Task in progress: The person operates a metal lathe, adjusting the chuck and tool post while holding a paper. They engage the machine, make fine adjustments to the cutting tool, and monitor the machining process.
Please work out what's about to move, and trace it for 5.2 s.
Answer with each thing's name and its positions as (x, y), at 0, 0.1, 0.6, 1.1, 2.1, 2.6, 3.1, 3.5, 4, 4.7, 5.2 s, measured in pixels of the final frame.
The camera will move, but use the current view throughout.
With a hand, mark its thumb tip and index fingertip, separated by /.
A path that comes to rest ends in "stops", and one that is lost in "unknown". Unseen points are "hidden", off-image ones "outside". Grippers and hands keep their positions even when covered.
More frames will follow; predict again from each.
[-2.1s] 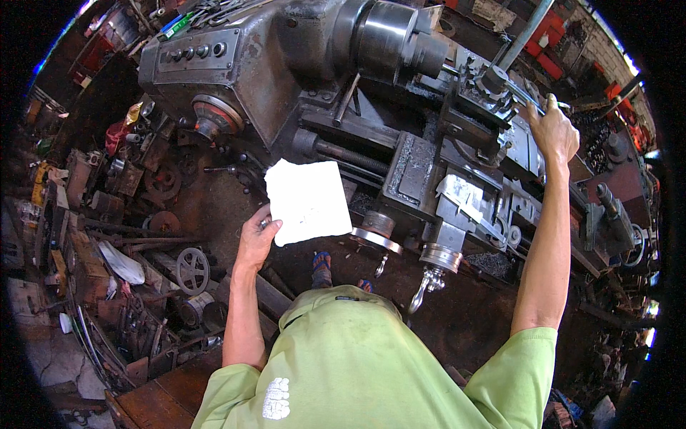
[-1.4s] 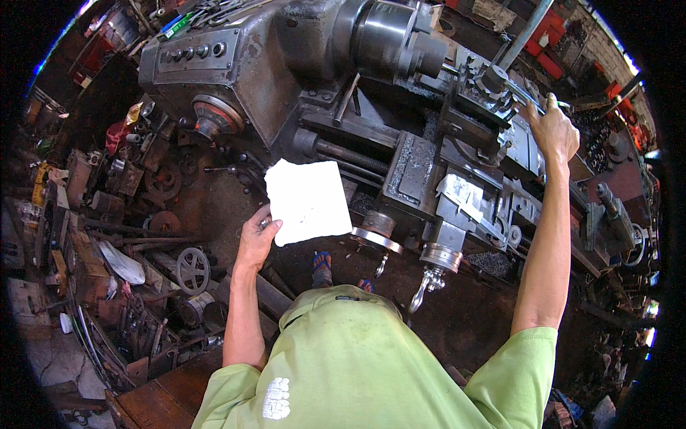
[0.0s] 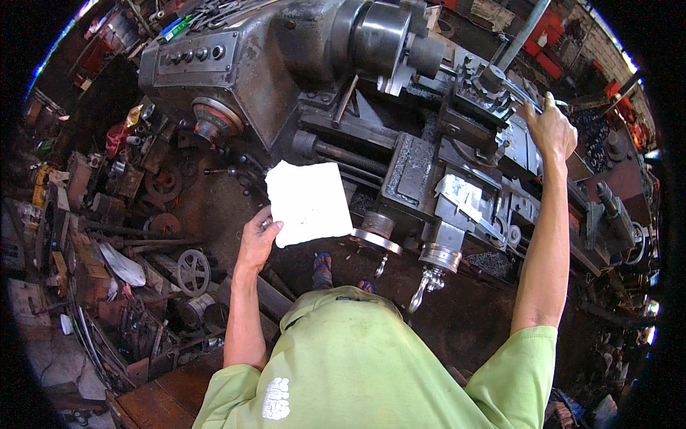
white paper sheet: (309, 202) (309, 201) (304, 204) (150, 90) outside stops
cigarette: (558, 103) (559, 103) (555, 103) (554, 105) (558, 99) (563, 304) hidden hidden hidden hidden hidden
left hand: (282, 224)/(281, 207) (281, 225)/(281, 208) (278, 229)/(276, 214) (143, 129)/(140, 118) (198, 84)/(190, 75) (287, 303)/(280, 299) (303, 268)/(302, 260) (292, 297)/(286, 292) (296, 289)/(287, 284) (277, 266)/(273, 261) (275, 298)/(263, 297)
right hand: (528, 101)/(549, 93) (528, 101)/(549, 93) (528, 108)/(550, 96) (528, 113)/(550, 99) (531, 110)/(555, 97) (564, 401)/(581, 353) (579, 339)/(594, 300) (496, 282)/(498, 285) (506, 258)/(512, 260) (500, 274)/(505, 272) (515, 248)/(511, 253)

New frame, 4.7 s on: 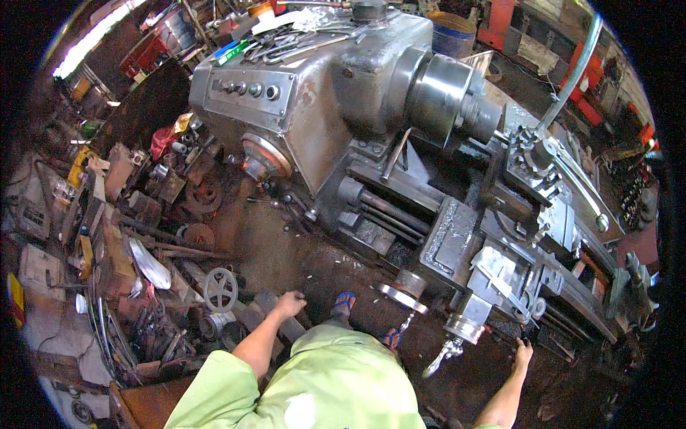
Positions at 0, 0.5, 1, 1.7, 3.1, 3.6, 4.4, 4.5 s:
left hand: (305, 304)/(302, 297) (297, 332)/(286, 329) (270, 252)/(257, 247) (276, 191)/(273, 189) (289, 207)/(288, 204) (303, 298)/(297, 298) (307, 280)/(303, 279) (304, 277)/(300, 276)
right hand: (519, 338)/(525, 335) (539, 314)/(534, 319) (545, 336)/(549, 333) (167, 305)/(161, 253) (387, 294)/(414, 254) (385, 280)/(408, 237) (391, 279)/(416, 238) (391, 279)/(415, 238)

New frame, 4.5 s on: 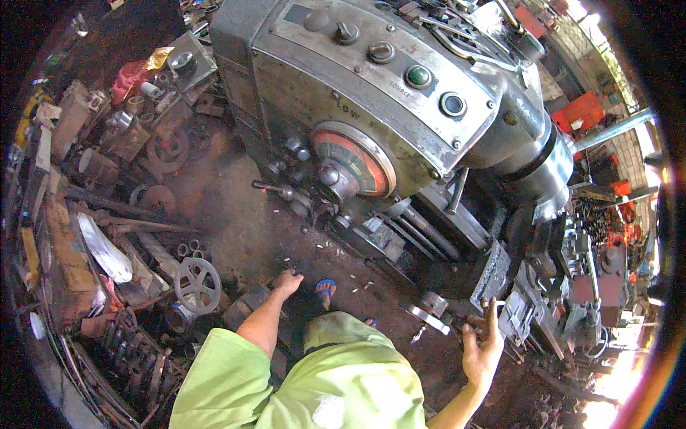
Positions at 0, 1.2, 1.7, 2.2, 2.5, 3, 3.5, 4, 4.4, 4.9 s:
cigarette: (495, 302) (495, 305) (497, 308) (499, 325) (500, 322) (498, 315) (499, 319) (503, 315) (497, 329) (495, 335)
left hand: (301, 275)/(293, 271) (293, 224)/(283, 224) (327, 227)/(319, 220) (352, 225)/(348, 227) (350, 226)/(344, 230) (348, 225)/(335, 221) (330, 230)/(317, 219) (287, 162)/(280, 133) (278, 160)/(273, 135) (280, 147)/(273, 136)
right hand: (467, 329)/(496, 298) (467, 330)/(495, 302) (468, 331)/(498, 302) (473, 346)/(501, 320) (473, 345)/(502, 317) (471, 338)/(502, 311) (473, 340)/(501, 314) (474, 338)/(503, 313) (470, 347)/(499, 324) (466, 353)/(496, 332)

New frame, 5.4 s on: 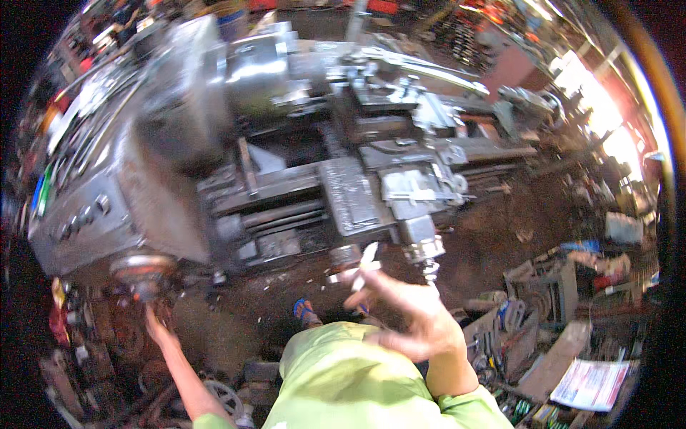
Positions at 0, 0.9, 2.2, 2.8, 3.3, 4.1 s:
chrome cross-slide crank with dial: (429, 266) (429, 266) (429, 266) (429, 266) (429, 266) (444, 265)
left hand: (149, 306)/(155, 301) (290, 342)/(286, 342) (312, 373)/(299, 379) (313, 328)/(303, 323) (399, 279)/(386, 266) (423, 277)/(406, 260)
right hand: (374, 340)/(365, 268) (523, 188)/(516, 176) (449, 194)/(452, 193) (440, 236)/(440, 235) (435, 263)/(425, 251) (415, 267)/(406, 256)

